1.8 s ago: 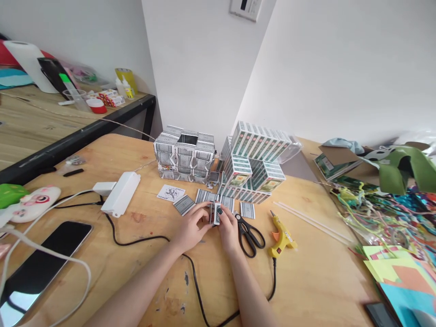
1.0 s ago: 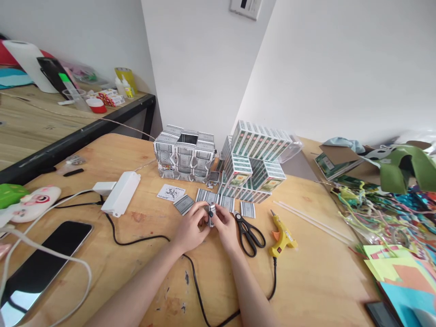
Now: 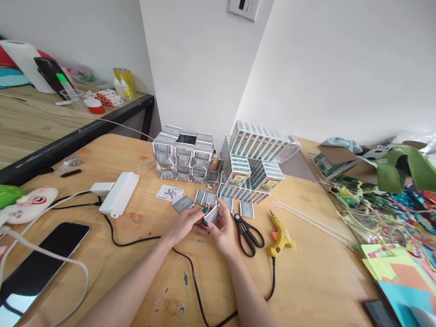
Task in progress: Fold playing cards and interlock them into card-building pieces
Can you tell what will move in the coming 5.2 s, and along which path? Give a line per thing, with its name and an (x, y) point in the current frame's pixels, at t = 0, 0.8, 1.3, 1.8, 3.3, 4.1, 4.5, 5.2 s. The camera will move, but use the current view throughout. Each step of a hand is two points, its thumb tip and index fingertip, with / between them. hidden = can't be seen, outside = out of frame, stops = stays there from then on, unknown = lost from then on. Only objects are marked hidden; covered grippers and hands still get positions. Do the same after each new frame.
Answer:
left hand: (205, 212)/(205, 220) (210, 222)/(211, 203) (207, 220)/(210, 203) (205, 221)/(209, 205) (204, 210)/(206, 206) (204, 212)/(204, 208) (206, 213)/(206, 213) (204, 210)/(202, 215)
right hand: (207, 222)/(217, 199) (218, 216)/(222, 198) (217, 211)/(214, 202) (216, 211)/(210, 219) (208, 216)/(208, 217) (210, 215)/(210, 213) (215, 212)/(214, 216) (213, 213)/(210, 221)

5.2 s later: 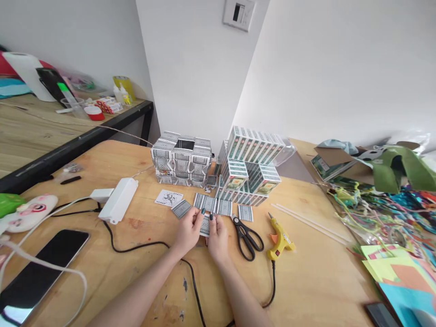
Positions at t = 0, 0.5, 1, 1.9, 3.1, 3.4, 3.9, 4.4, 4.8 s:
folded playing card piece: (205, 224) (207, 224) (205, 227) (206, 214) (216, 205) (217, 205) (216, 206) (216, 206) (213, 212)
patterned-back playing card: (181, 209) (181, 209) (181, 209) (181, 209) (203, 212) (205, 211) (209, 209) (208, 210) (222, 205)
joker playing card: (169, 198) (169, 198) (169, 198) (169, 198) (169, 198) (169, 198) (179, 201) (179, 198) (170, 194)
left hand: (203, 214)/(202, 219) (206, 213)/(204, 224) (205, 214)/(201, 231) (196, 211)/(198, 208) (204, 216)/(205, 204) (205, 218)/(205, 203) (185, 204)/(173, 192) (182, 204)/(180, 195) (170, 203)/(169, 191)
right hand: (212, 217)/(210, 225) (215, 214)/(211, 225) (213, 215)/(209, 234) (210, 217)/(207, 223) (214, 214)/(213, 218) (211, 216)/(209, 218) (220, 212)/(219, 215) stops

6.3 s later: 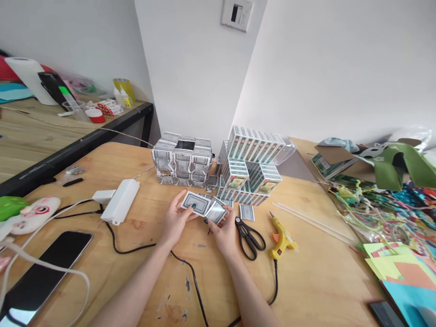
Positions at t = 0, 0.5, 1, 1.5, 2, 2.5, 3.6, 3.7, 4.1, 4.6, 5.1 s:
folded playing card piece: (216, 213) (213, 213) (213, 213) (212, 213) (213, 216) (214, 218) stops
joker playing card: (196, 203) (195, 203) (194, 202) (192, 200) (201, 206) (200, 207) (199, 209) (199, 209) (201, 211) stops
left hand: (194, 206)/(186, 191) (194, 205)/(186, 192) (194, 205)/(186, 192) (192, 203)/(183, 192) (199, 208)/(194, 194) (197, 208)/(195, 194) (197, 210)/(196, 197) (198, 210)/(196, 197) (199, 212)/(199, 200) (202, 213)/(201, 202) (203, 214)/(202, 204)

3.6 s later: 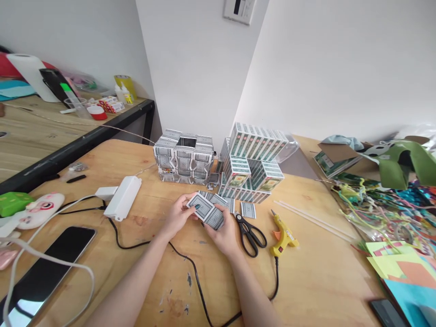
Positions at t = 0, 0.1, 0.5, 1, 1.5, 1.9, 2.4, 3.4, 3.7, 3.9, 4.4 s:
folded playing card piece: (214, 218) (215, 217) (214, 217) (213, 218) (213, 218) (214, 218) (213, 216) (208, 197) (210, 202) (209, 204) (202, 201)
joker playing card: (200, 206) (200, 206) (202, 208) (203, 208) (203, 208) (203, 209) (202, 207) (196, 205) (197, 208) (195, 209) (190, 205)
left hand: (199, 207)/(198, 194) (199, 207)/(198, 194) (201, 209)/(201, 197) (203, 210)/(202, 200) (204, 211)/(203, 201) (204, 211)/(204, 200) (204, 209)/(202, 196) (199, 207)/(198, 200) (199, 209)/(198, 200) (196, 206)/(197, 202) (186, 199)/(188, 198)
right hand: (208, 225)/(215, 207) (208, 225)/(215, 206) (207, 225)/(215, 207) (207, 225)/(213, 207) (207, 226)/(213, 207) (207, 225)/(213, 207) (207, 223)/(213, 206) (220, 214)/(225, 200) (219, 213)/(226, 198) (220, 213)/(224, 203) (220, 212)/(227, 198)

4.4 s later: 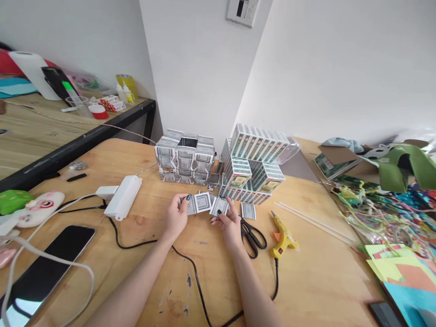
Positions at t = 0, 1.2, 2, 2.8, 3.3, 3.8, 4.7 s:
folded playing card piece: (202, 202) (201, 201) (209, 212) (206, 215) (206, 218) (208, 215) (208, 213)
patterned-back playing card: (219, 207) (219, 209) (222, 214) stops
joker playing card: (191, 205) (190, 204) (197, 212) (194, 213) (194, 216) (197, 214) (195, 209)
left hand: (186, 199)/(188, 198) (186, 199)/(188, 197) (197, 204)/(199, 202) (195, 205)/(197, 204) (196, 206)/(197, 206) (196, 207)/(199, 205) (200, 206)/(196, 209)
right hand: (221, 213)/(228, 198) (220, 213)/(225, 202) (219, 211)/(221, 204) (213, 219)/(216, 210) (212, 221)/(215, 212) (213, 220)/(215, 209) (215, 217)/(216, 207)

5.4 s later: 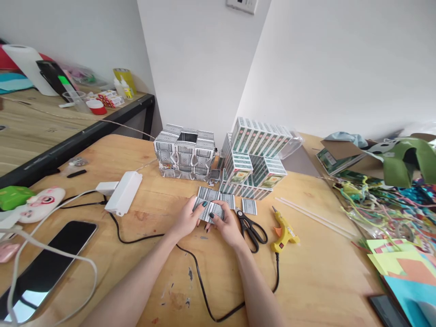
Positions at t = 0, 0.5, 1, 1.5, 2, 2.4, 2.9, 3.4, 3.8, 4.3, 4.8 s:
folded playing card piece: (208, 212) (209, 213) (206, 209) (202, 215) (203, 212) (202, 208) (203, 213) (203, 212) (203, 214) (209, 205) (196, 216)
patterned-back playing card: (217, 213) (217, 214) (214, 214) (208, 222) (210, 218) (209, 215) (210, 218) (210, 218) (209, 219) (210, 215) (196, 227)
joker playing card: (201, 208) (202, 210) (199, 203) (195, 210) (197, 207) (195, 203) (197, 208) (197, 208) (197, 209) (208, 195) (195, 204)
left hand: (205, 204)/(201, 209) (204, 205)/(202, 210) (196, 197)/(201, 194) (194, 194)/(195, 197) (198, 196)/(204, 196) (192, 189)/(204, 187) (200, 197)/(202, 186) (199, 197)/(200, 185) (201, 198)/(204, 188) (200, 198)/(204, 192) (199, 198)/(201, 187)
right hand: (212, 214)/(214, 206) (213, 216)/(215, 207) (205, 222)/(212, 205) (199, 225)/(206, 207) (204, 223)/(208, 208) (204, 221)/(208, 204) (203, 223)/(208, 208) (204, 223)/(207, 209) (202, 224)/(208, 210) (217, 207)/(215, 207) (200, 222)/(197, 221)

